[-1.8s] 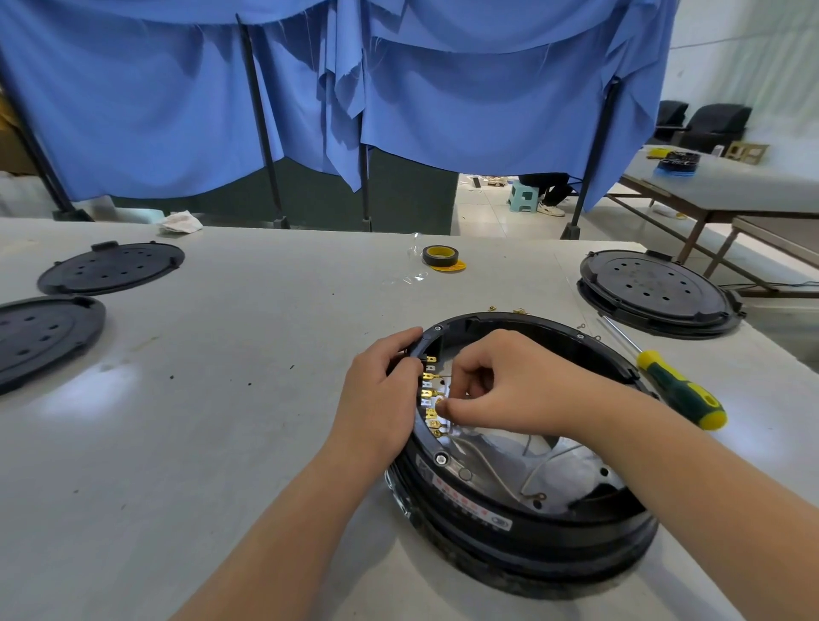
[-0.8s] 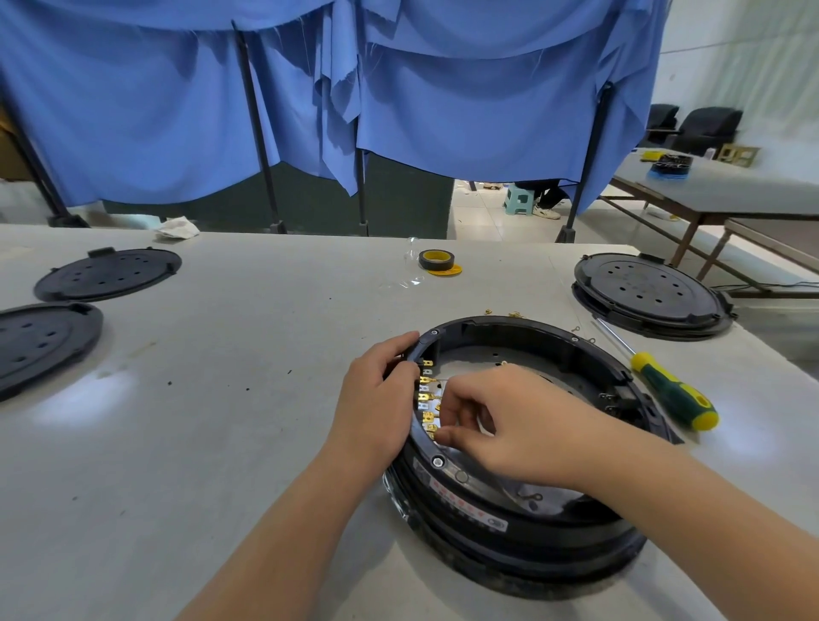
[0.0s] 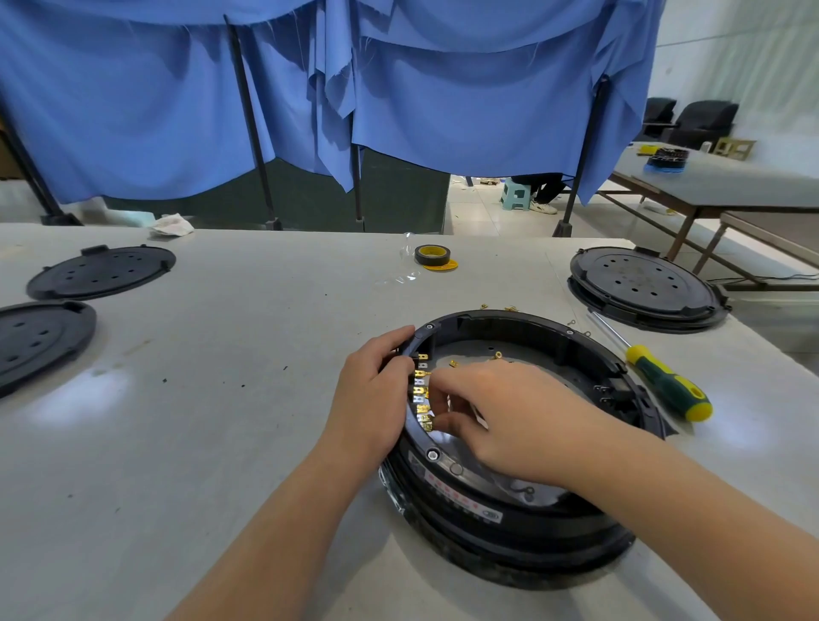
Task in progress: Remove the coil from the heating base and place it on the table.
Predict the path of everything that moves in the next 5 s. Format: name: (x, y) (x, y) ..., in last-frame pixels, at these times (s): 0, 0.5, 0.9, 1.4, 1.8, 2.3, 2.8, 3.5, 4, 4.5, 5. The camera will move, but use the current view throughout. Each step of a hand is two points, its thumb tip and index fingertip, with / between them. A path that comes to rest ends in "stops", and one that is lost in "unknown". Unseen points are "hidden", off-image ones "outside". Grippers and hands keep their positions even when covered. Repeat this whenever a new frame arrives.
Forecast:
single white wire: hidden hidden (458, 404) (545, 287) (505, 296) (503, 304) hidden hidden hidden hidden hidden
bundle of white wires with brass terminals: (514, 488) (514, 488) (514, 488) (514, 488) (514, 488) (514, 488) (514, 488) (506, 473) stops
right hand: (434, 417)/(444, 415) (445, 426)/(459, 427) (451, 390)/(462, 394) (490, 212)/(498, 226) (503, 292)/(510, 295) (513, 294)/(499, 293) (448, 283)/(440, 289) (417, 375)/(417, 380) (418, 376)/(418, 380) (422, 375)/(420, 381) (430, 376)/(425, 380)

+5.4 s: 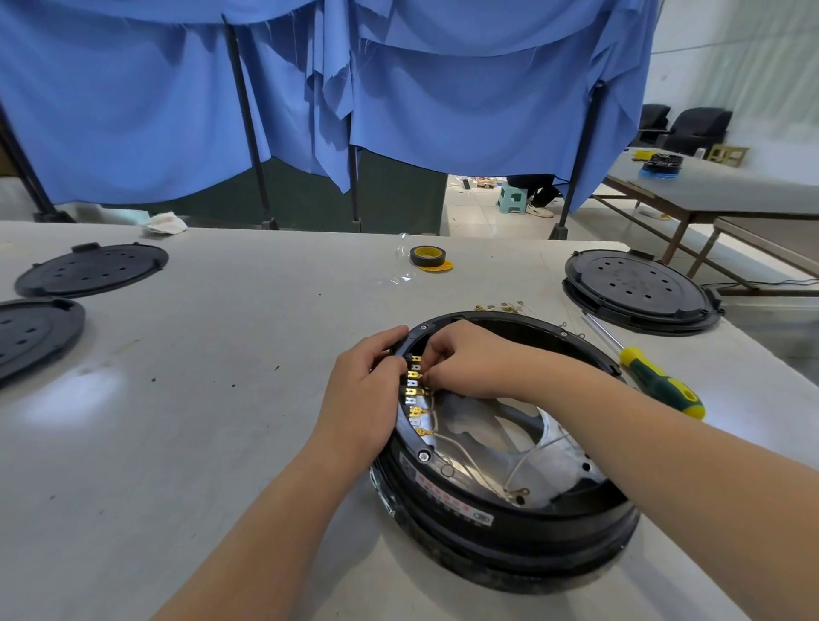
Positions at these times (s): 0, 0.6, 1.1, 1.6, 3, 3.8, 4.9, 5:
bundle of white wires with brass terminals: (496, 475) (495, 475) (496, 474) (496, 472) (490, 472) (490, 476) (444, 421) (445, 421)
right hand: (425, 377)/(419, 383) (422, 380)/(417, 383) (431, 381)/(424, 380) (421, 366)/(419, 371) (413, 417)/(416, 422) (411, 406)/(405, 414) (416, 428)/(425, 437) (414, 431)/(428, 437)

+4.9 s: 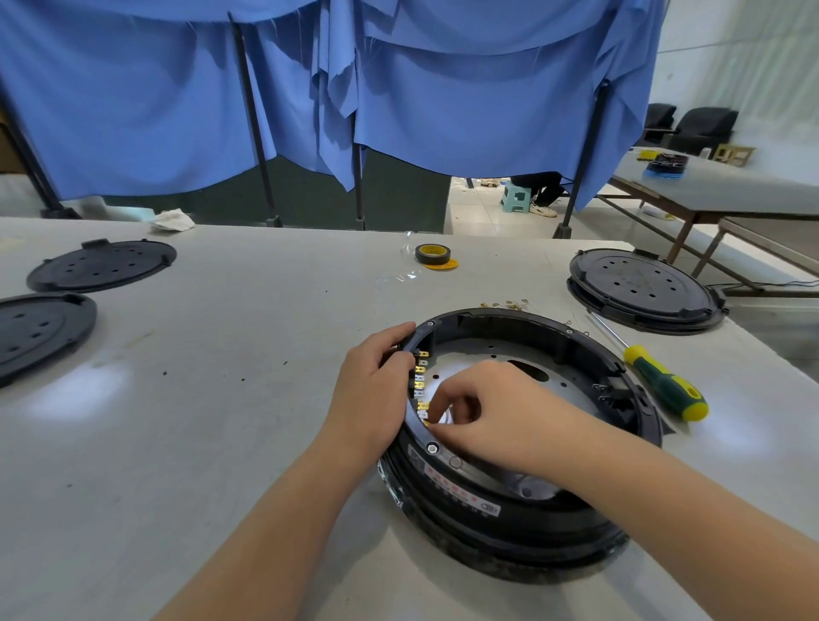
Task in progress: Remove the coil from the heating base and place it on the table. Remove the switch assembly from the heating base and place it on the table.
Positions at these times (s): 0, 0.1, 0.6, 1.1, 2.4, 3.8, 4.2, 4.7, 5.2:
round black heating base: (517, 443) (517, 443) (517, 443) (517, 443) (517, 443) (517, 443) (517, 443) (485, 440) (469, 440)
bundle of white wires with brass terminals: (450, 415) (451, 415) (447, 416) (446, 414) (486, 351) (508, 298) (524, 308) (541, 311) (541, 311)
left hand: (402, 355)/(416, 318) (403, 355)/(417, 318) (402, 353)/(415, 316) (401, 352)/(415, 315) (405, 358)/(418, 321) (403, 359)/(422, 324) (404, 356)/(425, 320) (386, 354)/(411, 318) (558, 335)/(567, 341)
right hand: (423, 422)/(432, 431) (421, 425)/(435, 430) (420, 422)/(436, 426) (419, 422)/(432, 426) (430, 253)/(445, 285) (503, 285)/(501, 286) (513, 294)/(504, 285) (609, 334)/(577, 327) (628, 345)/(564, 334)

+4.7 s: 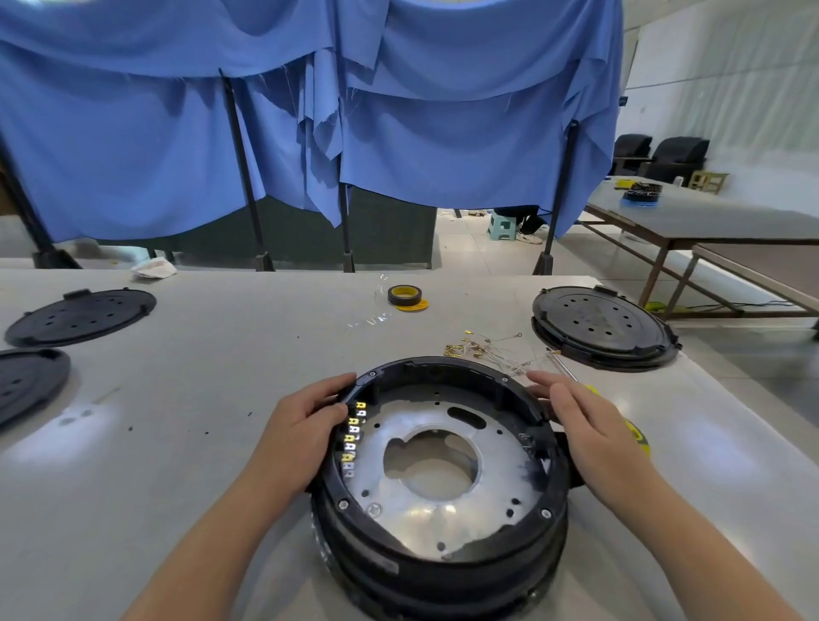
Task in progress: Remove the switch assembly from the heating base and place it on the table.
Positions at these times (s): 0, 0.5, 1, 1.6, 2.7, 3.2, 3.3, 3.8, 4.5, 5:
round black heating base: (443, 487) (420, 490) stops
black power socket: (537, 439) (537, 439) (528, 435) (528, 432) (525, 399) (528, 398) (528, 397) (546, 330) (535, 378) (532, 389)
left hand: (341, 406)/(364, 371) (490, 390)/(501, 394) (530, 395)/(520, 448) (526, 396)/(523, 455) (520, 408)/(523, 376) (547, 429)/(530, 381) (548, 429)/(529, 379) (551, 430)/(521, 371) (547, 427)/(520, 371) (507, 396)/(496, 353)
right hand: (549, 382)/(519, 376) (558, 395)/(508, 382) (562, 396)/(512, 383) (562, 398)/(511, 380) (529, 394)/(514, 393) (531, 386)/(519, 397) (532, 381)/(519, 395) (538, 330)/(534, 322) (515, 384)/(520, 375) (516, 427)/(515, 415)

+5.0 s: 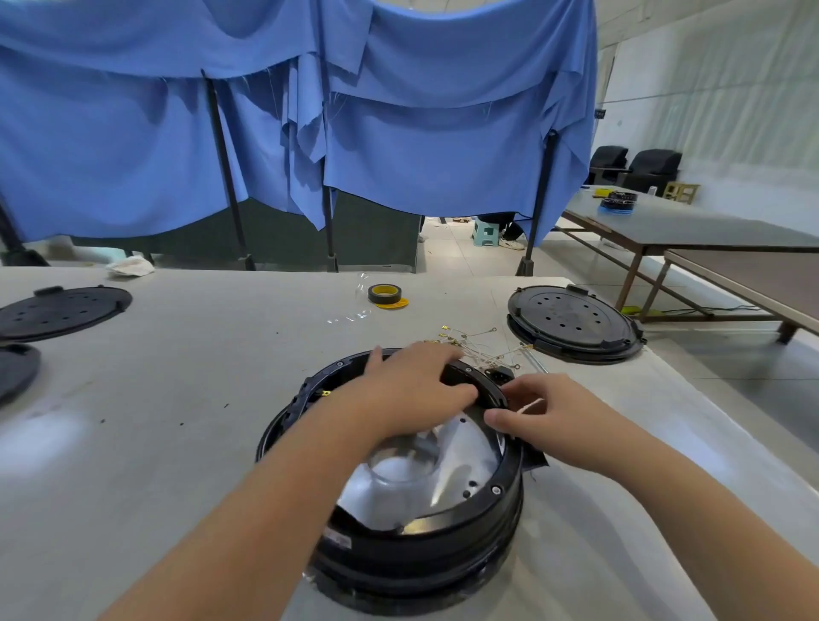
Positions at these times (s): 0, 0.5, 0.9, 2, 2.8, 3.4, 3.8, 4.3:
round black heating base: (398, 476) (395, 470) (442, 461) stops
red and black rocker switch: hidden hidden (336, 421) (344, 431) (341, 432) (339, 432) (334, 433) (316, 413)
left hand: (476, 381)/(467, 342) (317, 365)/(311, 369) (340, 389)/(339, 412) (337, 412)/(339, 425) (344, 440)/(339, 426) (343, 447)/(337, 430) (333, 449)/(333, 428) (304, 423)/(316, 411)
right hand: (484, 411)/(484, 401) (473, 393)/(483, 398) (496, 362)/(493, 364) (341, 389)/(368, 433) (340, 390)/(364, 439) (364, 419)/(356, 430) (342, 399)/(351, 431) (339, 399)/(355, 431)

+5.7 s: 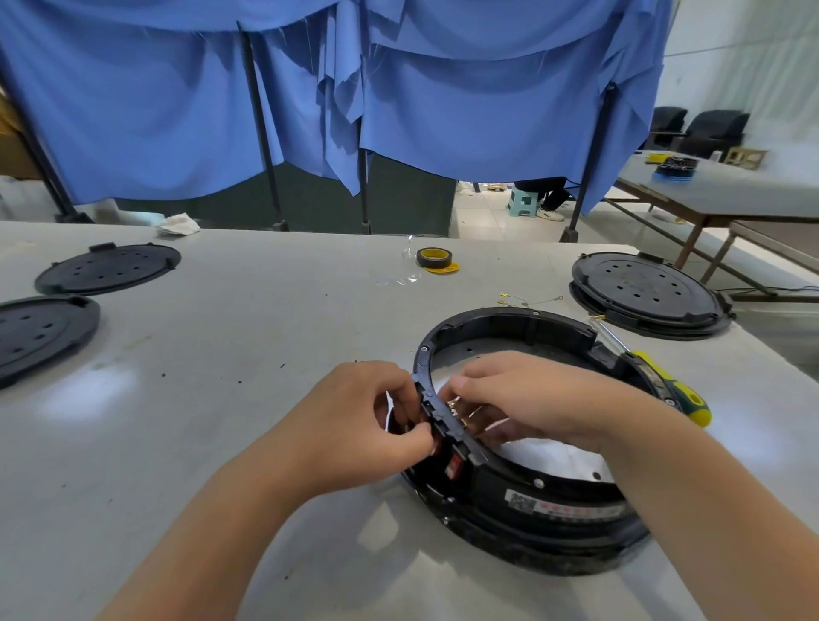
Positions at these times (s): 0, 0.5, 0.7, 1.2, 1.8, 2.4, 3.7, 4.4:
right hand: (445, 382)/(434, 411) (439, 392)/(452, 416) (435, 392)/(454, 416) (431, 391)/(442, 412) (415, 370)/(428, 397) (416, 366)/(451, 409) (423, 362)/(428, 424) (416, 361)/(440, 423)

